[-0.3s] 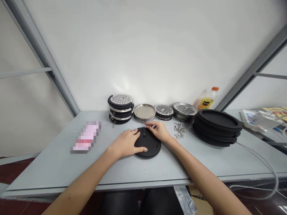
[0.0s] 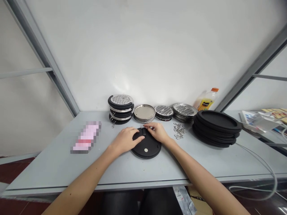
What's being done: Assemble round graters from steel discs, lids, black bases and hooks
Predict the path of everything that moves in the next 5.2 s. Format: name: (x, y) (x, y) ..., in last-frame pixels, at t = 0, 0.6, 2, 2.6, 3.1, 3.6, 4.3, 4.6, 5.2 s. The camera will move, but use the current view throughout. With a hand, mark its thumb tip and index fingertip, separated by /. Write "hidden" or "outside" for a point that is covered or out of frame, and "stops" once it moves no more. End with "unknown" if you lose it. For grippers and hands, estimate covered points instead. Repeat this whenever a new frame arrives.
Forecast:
left hand: (143, 136)/(140, 132) (147, 133)/(146, 127) stops
right hand: (147, 128)/(143, 126) (148, 128)/(143, 126) (149, 129)/(143, 130) stops

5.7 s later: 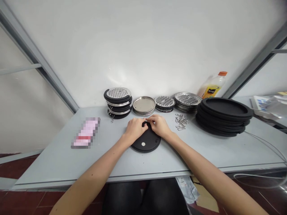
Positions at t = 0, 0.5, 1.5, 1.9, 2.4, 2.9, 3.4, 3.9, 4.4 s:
round grater with black base: (145, 138) (144, 136) (143, 132) (142, 131) (142, 131) (139, 127) (139, 121) (141, 116) (140, 119)
small metal hook: hidden (147, 119) (147, 117) (146, 117) (145, 118) hidden hidden hidden (147, 136)
left hand: (145, 124)/(147, 120) (142, 119)/(142, 113) (140, 145)/(142, 123) (137, 151)/(141, 122) (137, 149)/(141, 124) (136, 138)/(139, 121) (125, 120)/(136, 118) (134, 128)/(128, 107) (130, 124)/(136, 117)
right hand: (151, 121)/(144, 121) (150, 119)/(146, 116) (153, 119)/(147, 116) (152, 121)/(146, 119) (150, 119)/(146, 120) (152, 123)/(145, 119) (146, 126)/(146, 124) (152, 112)/(149, 116) (149, 113)/(148, 118)

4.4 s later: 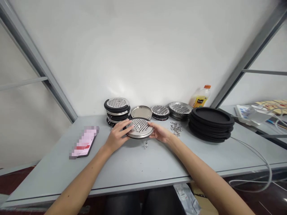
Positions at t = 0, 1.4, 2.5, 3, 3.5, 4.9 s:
round grater with black base: (139, 128) (138, 125) (141, 124) (139, 127) (137, 124) (116, 101)
small metal hook: (146, 144) (137, 137) (154, 133) (140, 142) (131, 136) (105, 110)
left hand: (130, 132)/(135, 126) (129, 129)/(130, 123) (129, 129)/(127, 117) (127, 131)/(132, 125) (126, 129)/(128, 121) (118, 123)/(107, 113)
right hand: (147, 122)/(146, 127) (148, 125)/(147, 118) (145, 129)/(145, 124) (148, 127)/(144, 124) (147, 128)/(146, 116) (123, 107)/(117, 102)

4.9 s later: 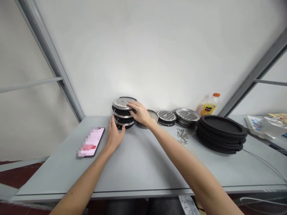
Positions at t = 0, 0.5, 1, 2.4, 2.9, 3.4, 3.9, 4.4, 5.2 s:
left hand: (124, 126)/(114, 115) (124, 128)/(120, 119) (132, 131)/(134, 130) (139, 142)/(140, 136) stops
right hand: (131, 111)/(126, 105) (131, 111)/(128, 106) (164, 130)/(158, 126) (156, 137)/(154, 132) (156, 136)/(154, 132) (157, 128)/(153, 119) (155, 126)/(152, 125) (155, 128)/(152, 127) (155, 124)/(152, 124)

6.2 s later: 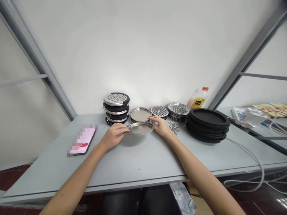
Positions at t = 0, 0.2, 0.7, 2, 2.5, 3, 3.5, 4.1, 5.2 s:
shallow steel lid: (140, 128) (135, 133) (137, 138) (136, 136) (136, 135) (136, 135) (136, 136) (136, 135) (142, 139)
perforated steel disc: (159, 110) (159, 110) (159, 110) (159, 110) (159, 110) (159, 110) (159, 110) (159, 110) (160, 104)
left hand: (126, 132)/(130, 131) (124, 132)/(129, 133) (129, 150)/(134, 138) (130, 150)/(132, 129) (128, 138)/(130, 127) (124, 131)/(127, 130) (128, 134)/(131, 126) (130, 136)/(131, 128) (132, 139)/(134, 132)
right hand: (154, 122)/(148, 119) (153, 124)/(147, 119) (151, 124)/(152, 115) (147, 132)/(144, 128) (149, 131)/(145, 131) (155, 126)/(152, 126) (164, 119)/(162, 117) (160, 123)/(159, 117) (162, 118)/(164, 108)

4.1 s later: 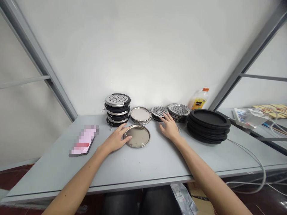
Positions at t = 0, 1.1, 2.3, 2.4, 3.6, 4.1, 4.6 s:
shallow steel lid: (137, 136) (143, 139) stops
perforated steel disc: (160, 111) (160, 105) (140, 134) (138, 138) (142, 136) stops
left hand: (131, 136)/(131, 129) (133, 139)/(135, 133) (130, 134)/(133, 133) (129, 134)/(133, 133) (132, 142)/(136, 137) (132, 142)/(137, 133) (134, 147)/(134, 133)
right hand: (160, 124)/(160, 118) (163, 119)/(164, 109) (150, 137)/(149, 125) (152, 133)/(149, 124) (151, 132)/(149, 130) (151, 132)/(149, 131) (149, 136)/(146, 136)

